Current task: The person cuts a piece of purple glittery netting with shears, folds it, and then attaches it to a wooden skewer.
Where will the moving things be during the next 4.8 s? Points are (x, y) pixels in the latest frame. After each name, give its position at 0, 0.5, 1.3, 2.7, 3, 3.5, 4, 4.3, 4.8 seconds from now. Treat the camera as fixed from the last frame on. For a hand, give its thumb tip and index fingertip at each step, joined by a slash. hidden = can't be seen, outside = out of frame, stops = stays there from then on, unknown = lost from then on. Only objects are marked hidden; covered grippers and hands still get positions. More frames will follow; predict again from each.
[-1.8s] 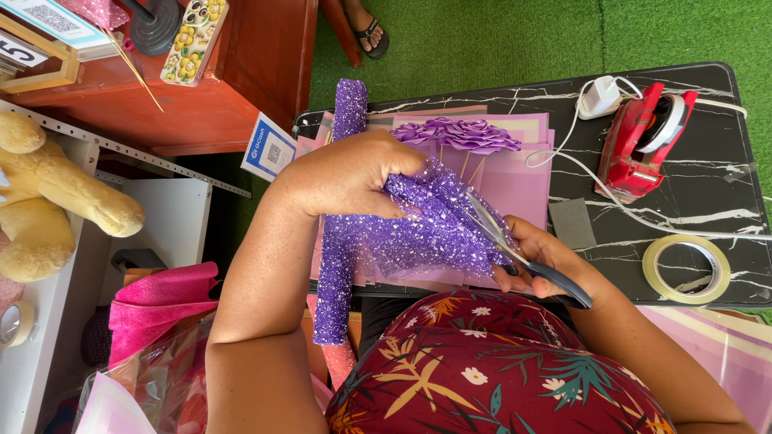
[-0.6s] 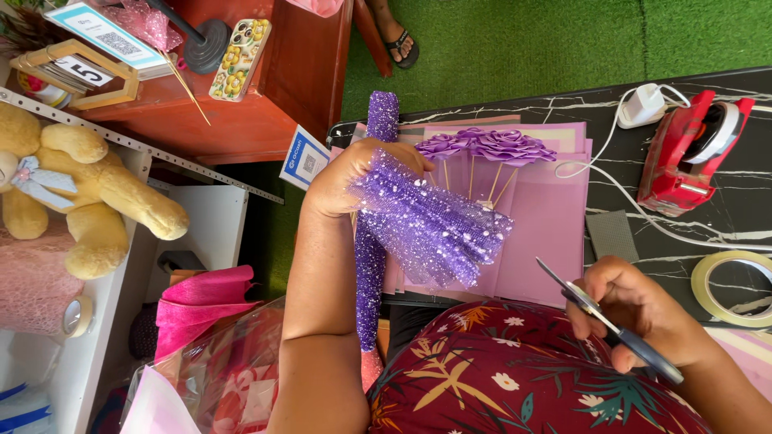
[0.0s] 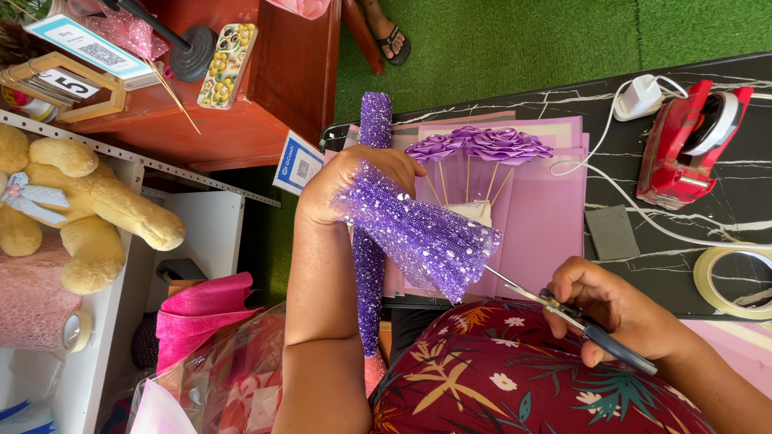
piece of purple glittery netting: (419, 230) (429, 233) (449, 242) (459, 248) (459, 243) (458, 239) (418, 228) (400, 225) (405, 231)
black-handled shears: (557, 310) (558, 310) (554, 300) (541, 277) (538, 274) (512, 266) (552, 309) (558, 298) (552, 302)
left hand: (399, 199)/(405, 204) (400, 216)/(414, 208) (426, 223)/(431, 224) (443, 235)/(439, 219) (439, 233)/(452, 219) (438, 227)/(441, 214) (394, 210)/(409, 199) (330, 160)/(395, 192) (394, 205)/(398, 205)
right hand: (587, 362)/(567, 303) (579, 357)/(560, 299) (573, 345)/(551, 287) (553, 322)/(541, 268) (544, 320)/(539, 257) (522, 319)/(523, 267) (579, 365)/(554, 298) (587, 351)/(565, 294) (571, 348)/(555, 291)

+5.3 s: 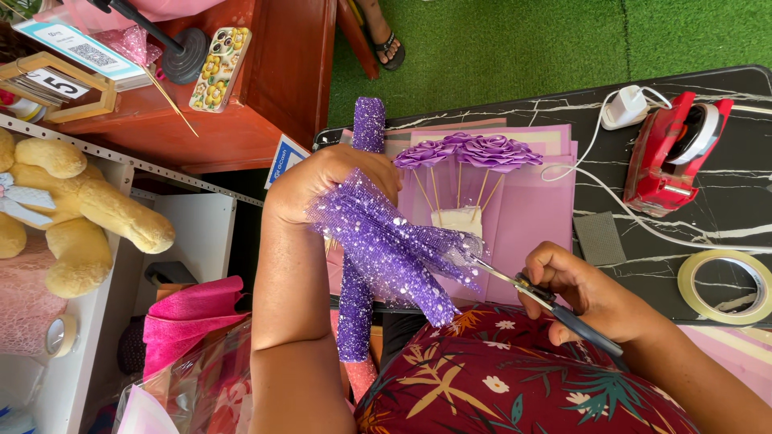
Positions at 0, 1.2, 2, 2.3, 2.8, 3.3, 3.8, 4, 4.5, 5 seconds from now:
piece of purple glittery netting: (393, 242) (419, 240) (415, 247) (411, 250) (427, 255) (439, 258) (450, 265) (456, 267) (463, 269) (433, 259)
black-handled shears: (537, 298) (540, 300) (541, 299) (535, 294) (537, 293) (537, 292) (527, 285) (528, 287) (524, 283) (574, 237)
left hand: (374, 219)/(387, 215) (396, 221)/(415, 217) (392, 231)/(406, 225) (395, 234)/(408, 226) (426, 253)/(434, 234) (434, 258)/(445, 237) (446, 264)/(460, 242) (450, 265)/(460, 244) (449, 254)/(464, 243) (423, 237)/(428, 233)
right hand: (551, 341)/(539, 287) (555, 345)/(540, 288) (555, 342)/(542, 285) (552, 338)/(544, 287) (548, 337)/(535, 279) (550, 338)/(532, 280) (538, 331)/(528, 278) (539, 335)/(526, 275) (531, 330)/(520, 268) (559, 296)/(548, 219)

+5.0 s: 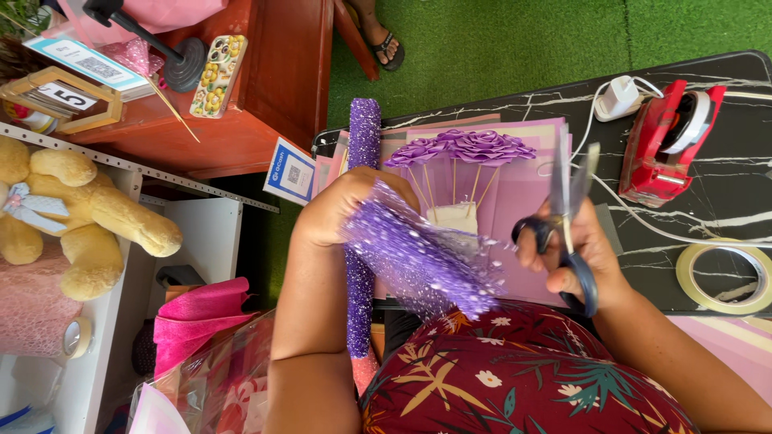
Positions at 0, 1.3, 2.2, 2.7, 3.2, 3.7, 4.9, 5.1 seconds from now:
piece of purple glittery netting: (421, 253) (476, 173) (475, 216) (473, 147) (392, 200) (384, 191) (416, 177) (417, 181)
black-handled shears: (564, 229) (562, 145) (595, 163) (582, 180) (541, 238) (571, 308) (550, 311) (551, 309)
left hand: (411, 231)/(416, 228) (454, 168)/(452, 154) (402, 195)/(429, 155) (457, 173)/(449, 155) (369, 137)/(398, 150) (322, 179)/(384, 167) (392, 196)/(396, 167) (394, 198)/(399, 170)
right hand: (550, 289)/(539, 212) (564, 175)/(540, 155) (540, 200)/(563, 145) (519, 187)/(574, 157) (541, 283)/(542, 235) (599, 367)/(568, 291) (579, 364)/(548, 300) (579, 361)/(546, 296)

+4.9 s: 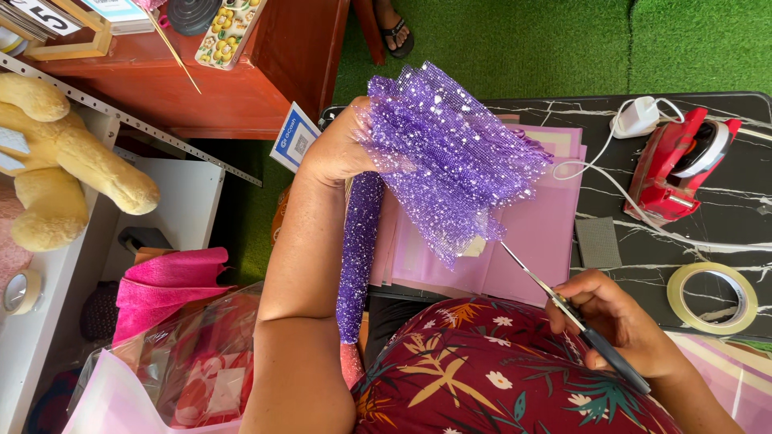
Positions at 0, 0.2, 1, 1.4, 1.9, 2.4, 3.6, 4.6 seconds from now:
piece of purple glittery netting: (451, 159) (452, 163) (484, 195) (484, 201) (482, 205) (489, 203) (462, 214) (427, 187)
black-handled shears: (564, 309) (566, 307) (543, 288) (538, 280) (532, 280) (522, 260) (490, 240) (568, 284)
left hand: (424, 175)/(432, 146) (426, 178)/(435, 150) (448, 186)/(452, 175) (448, 192)/(458, 177) (449, 195)/(467, 173) (450, 192)/(476, 171) (455, 200)/(477, 177) (414, 179)/(429, 147)
right hand: (592, 362)/(560, 298) (593, 359)/(559, 294) (557, 331)/(543, 282) (549, 322)/(535, 270) (537, 321)/(526, 264) (523, 299)/(531, 264) (493, 281)/(488, 233) (578, 330)/(557, 271)

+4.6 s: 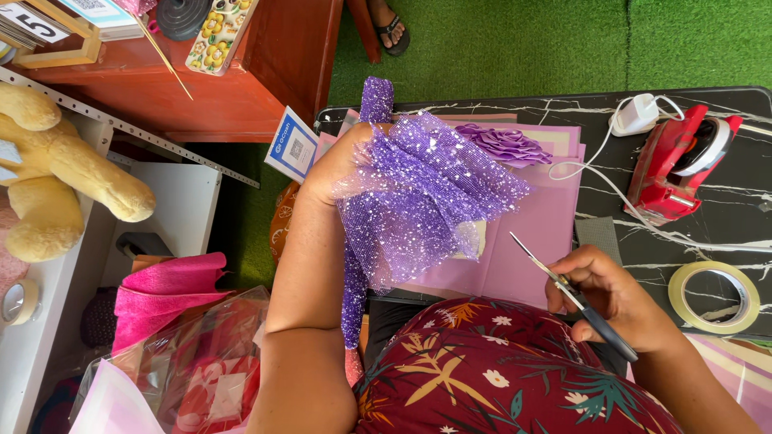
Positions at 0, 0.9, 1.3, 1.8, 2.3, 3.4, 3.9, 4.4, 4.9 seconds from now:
piece of purple glittery netting: (422, 193) (444, 201) (439, 203) (459, 223) (461, 226) (473, 227) (469, 224) (475, 207) (473, 208)
black-handled shears: (567, 289) (546, 286) (550, 288) (542, 282) (540, 280) (531, 271) (522, 272) (529, 271) (519, 253)
left hand: (408, 185)/(423, 151) (423, 187)/(421, 179) (419, 189)/(421, 177) (422, 202)/(444, 193) (430, 204)/(462, 179) (447, 207)/(475, 182) (446, 202)/(474, 176) (439, 200)/(465, 164) (442, 201)/(464, 172)
right hand: (578, 336)/(556, 275) (556, 327)/(536, 273) (563, 332)/(542, 276) (555, 324)/(536, 272) (546, 324)/(534, 273) (535, 320)/(521, 257) (520, 317)/(532, 265) (530, 312)/(536, 266) (522, 302)/(529, 261)

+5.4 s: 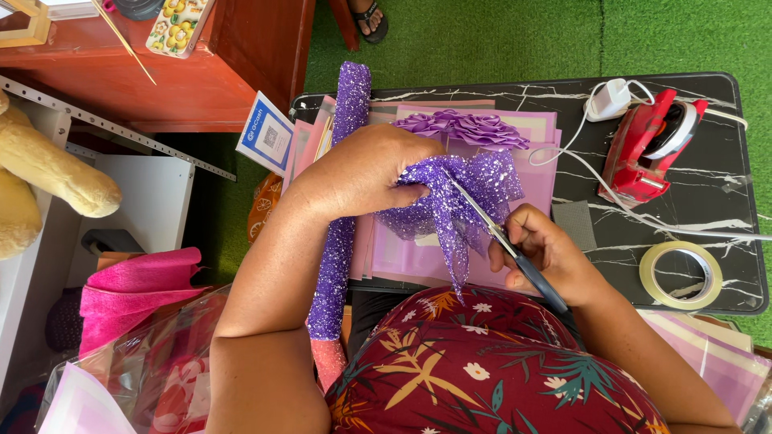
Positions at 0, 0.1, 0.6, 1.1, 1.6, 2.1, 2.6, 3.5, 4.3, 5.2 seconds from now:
piece of purple glittery netting: (454, 201) (454, 202) (430, 187) (411, 184) (432, 206) (436, 210) (441, 216) (447, 221) (340, 131) (451, 178)
black-handled shears: (501, 236) (499, 235) (507, 277) (537, 269) (527, 259) (523, 257) (516, 250) (505, 242) (535, 258) (530, 242)
left hand: (423, 190)/(453, 156) (424, 192)/(454, 159) (407, 180)/(418, 158) (383, 174)/(399, 142) (414, 179)/(420, 172) (413, 188)/(436, 161) (407, 191)/(442, 169) (417, 195)/(454, 172) (346, 134)/(348, 109) (412, 183)/(409, 171)
right hand: (500, 284)/(509, 240) (495, 281)/(505, 237) (521, 330)/(523, 274) (552, 313)/(554, 273) (540, 301)/(542, 264) (531, 303)/(533, 259) (522, 295)/(530, 259) (511, 292)/(512, 248) (536, 293)/(546, 257) (538, 266)/(550, 240)

